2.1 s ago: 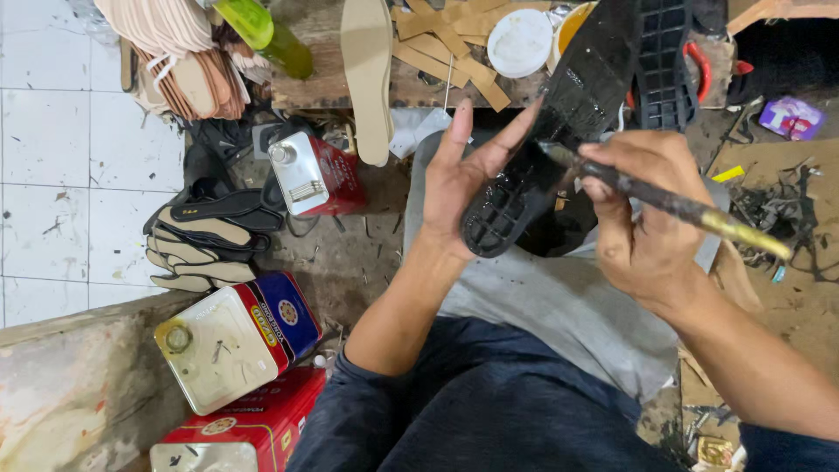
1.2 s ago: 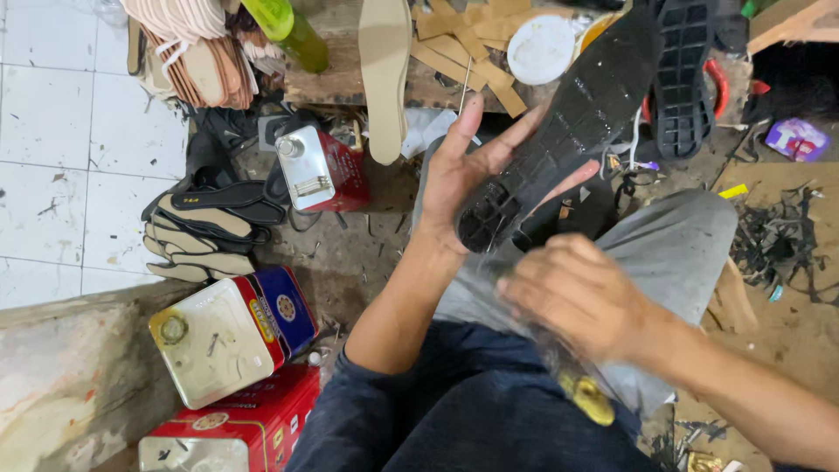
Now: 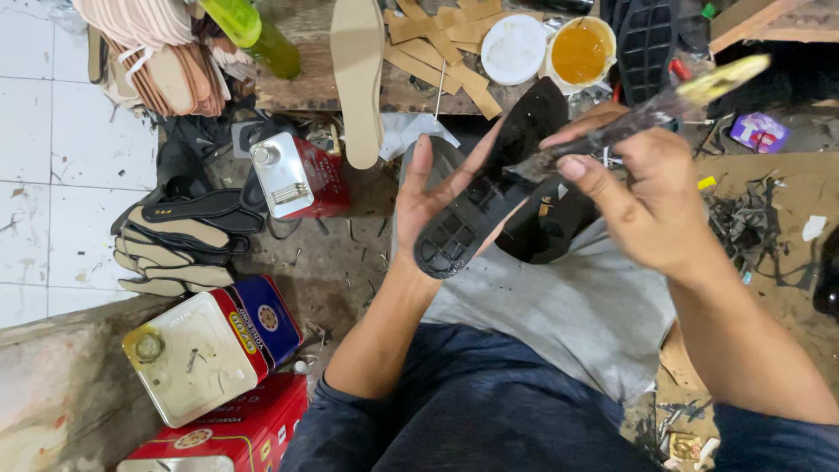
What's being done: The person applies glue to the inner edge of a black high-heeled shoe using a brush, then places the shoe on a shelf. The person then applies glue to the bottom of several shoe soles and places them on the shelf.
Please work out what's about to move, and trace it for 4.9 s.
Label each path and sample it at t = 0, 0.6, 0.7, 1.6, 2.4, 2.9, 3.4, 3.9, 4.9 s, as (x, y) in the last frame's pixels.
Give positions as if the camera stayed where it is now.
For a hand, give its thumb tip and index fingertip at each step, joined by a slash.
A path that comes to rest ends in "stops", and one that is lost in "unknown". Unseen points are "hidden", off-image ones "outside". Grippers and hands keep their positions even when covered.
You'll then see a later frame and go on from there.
glue brush with yellow-tipped handle: (636, 121) (644, 213) (615, 216) (600, 337) (549, 367) (533, 377) (693, 261) (698, 271) (696, 259)
black rubber shoe sole: (496, 177) (512, 188) (516, 187) (513, 199) (516, 158) (499, 147) (422, 154) (429, 48) (436, 63)
left hand: (414, 136)/(511, 125) (425, 131)/(534, 128) (421, 128)/(534, 132) (396, 147)/(527, 154) (424, 123)/(519, 113) (419, 125)/(512, 96) (371, 134)/(414, 106) (361, 75)/(364, 53) (277, 42)/(163, 52)
right hand: (574, 164)/(568, 148) (549, 229)/(546, 210) (561, 212)/(562, 199) (573, 266)/(576, 247) (489, 303)/(491, 285) (473, 334)/(469, 304) (645, 253)/(645, 239) (659, 263)/(661, 253) (667, 253)/(662, 247)

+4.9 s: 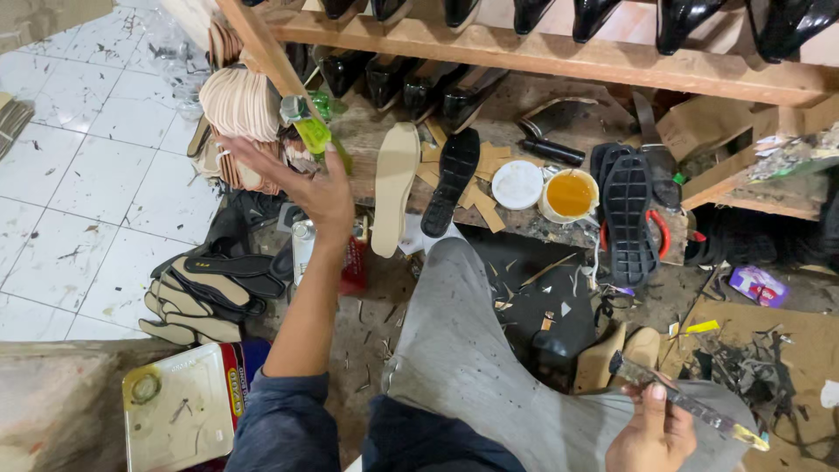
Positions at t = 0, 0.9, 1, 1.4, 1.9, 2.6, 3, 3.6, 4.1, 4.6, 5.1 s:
glue brush with yellow-tipped handle: (688, 403) (671, 376) (668, 378) (614, 378) (585, 361) (586, 360) (594, 369) (604, 366) (660, 229) (588, 196) (628, 206)
black rubber shoe sole: (628, 216) (628, 216) (628, 216) (628, 216) (628, 216) (628, 216) (628, 216) (657, 238) (454, 373) (421, 337) (456, 273)
left hand: (330, 150)/(244, 144) (335, 154)/(303, 130) (331, 154)/(302, 129) (385, 191)/(375, 170) (781, 255)/(783, 239) outside (586, 271)/(626, 254) (651, 292)/(630, 235) (446, 365)/(455, 344) (402, 362)/(438, 314) (433, 257)/(459, 226)
right hand: (659, 390)/(654, 383) (645, 367)/(638, 359) (643, 369)/(637, 361) (588, 365)/(587, 356) (567, 348)/(556, 349) (571, 347)/(559, 355) (576, 356)/(567, 361) (591, 356)/(584, 365) (621, 230)/(625, 221) (577, 209)/(594, 214) (586, 223)/(592, 221)

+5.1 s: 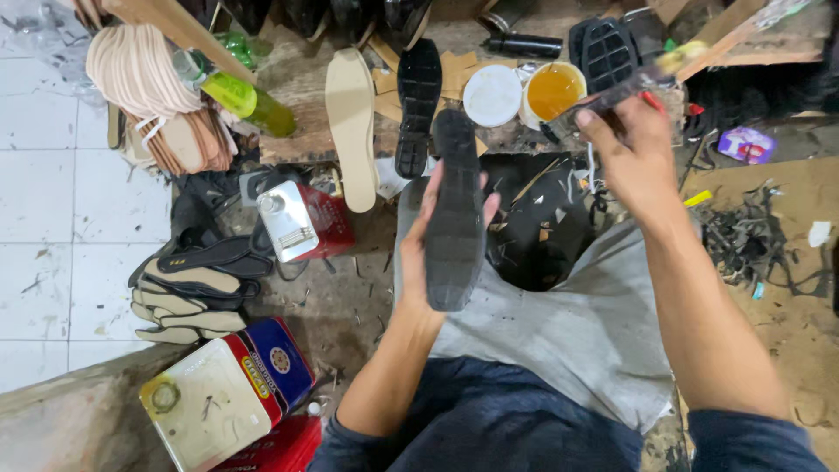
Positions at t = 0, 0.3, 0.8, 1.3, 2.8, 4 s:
glue brush with yellow-tipped handle: (624, 89) (607, 217) (601, 211) (587, 237) (559, 354) (745, 115)
black rubber shoe sole: (454, 210) (494, 167) (497, 164) (507, 157) (508, 159) (528, 185)
left hand: (427, 200)/(444, 157) (458, 161)/(475, 109) (465, 167)/(483, 116) (471, 164)/(494, 120) (476, 146)/(505, 104) (478, 163)/(545, 153)
right hand: (580, 120)/(585, 115) (536, 212)/(538, 194) (539, 211)/(538, 190) (523, 239)/(519, 219) (504, 300)/(489, 287) (750, 152)/(722, 134)

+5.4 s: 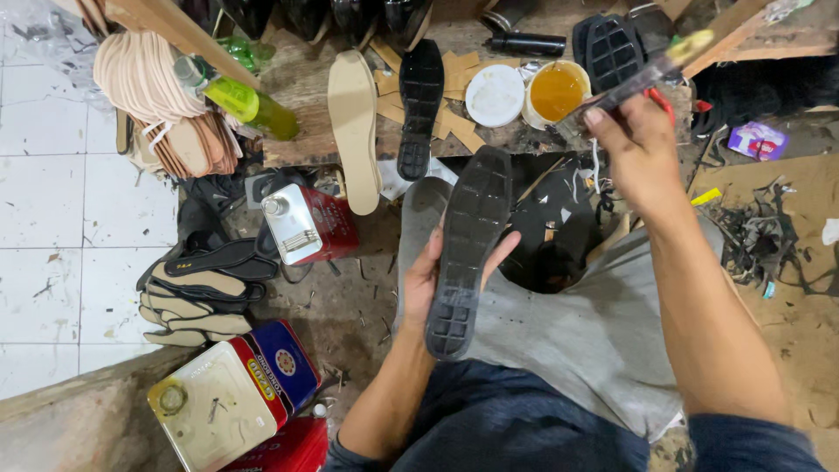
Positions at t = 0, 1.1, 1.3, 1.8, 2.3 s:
glue brush with yellow-tipped handle: (632, 87) (620, 213) (535, 339) (626, 252) (600, 329)
black rubber shoe sole: (468, 252) (502, 238) (501, 231) (497, 234) (491, 230)
left hand: (431, 229)/(461, 186) (400, 215)/(497, 166) (396, 204)/(497, 167) (391, 199)/(501, 179) (386, 186)/(500, 172)
right hand: (585, 117)/(589, 115) (535, 225)/(534, 207) (499, 289)/(491, 273) (550, 244)/(551, 237) (562, 282)/(556, 272)

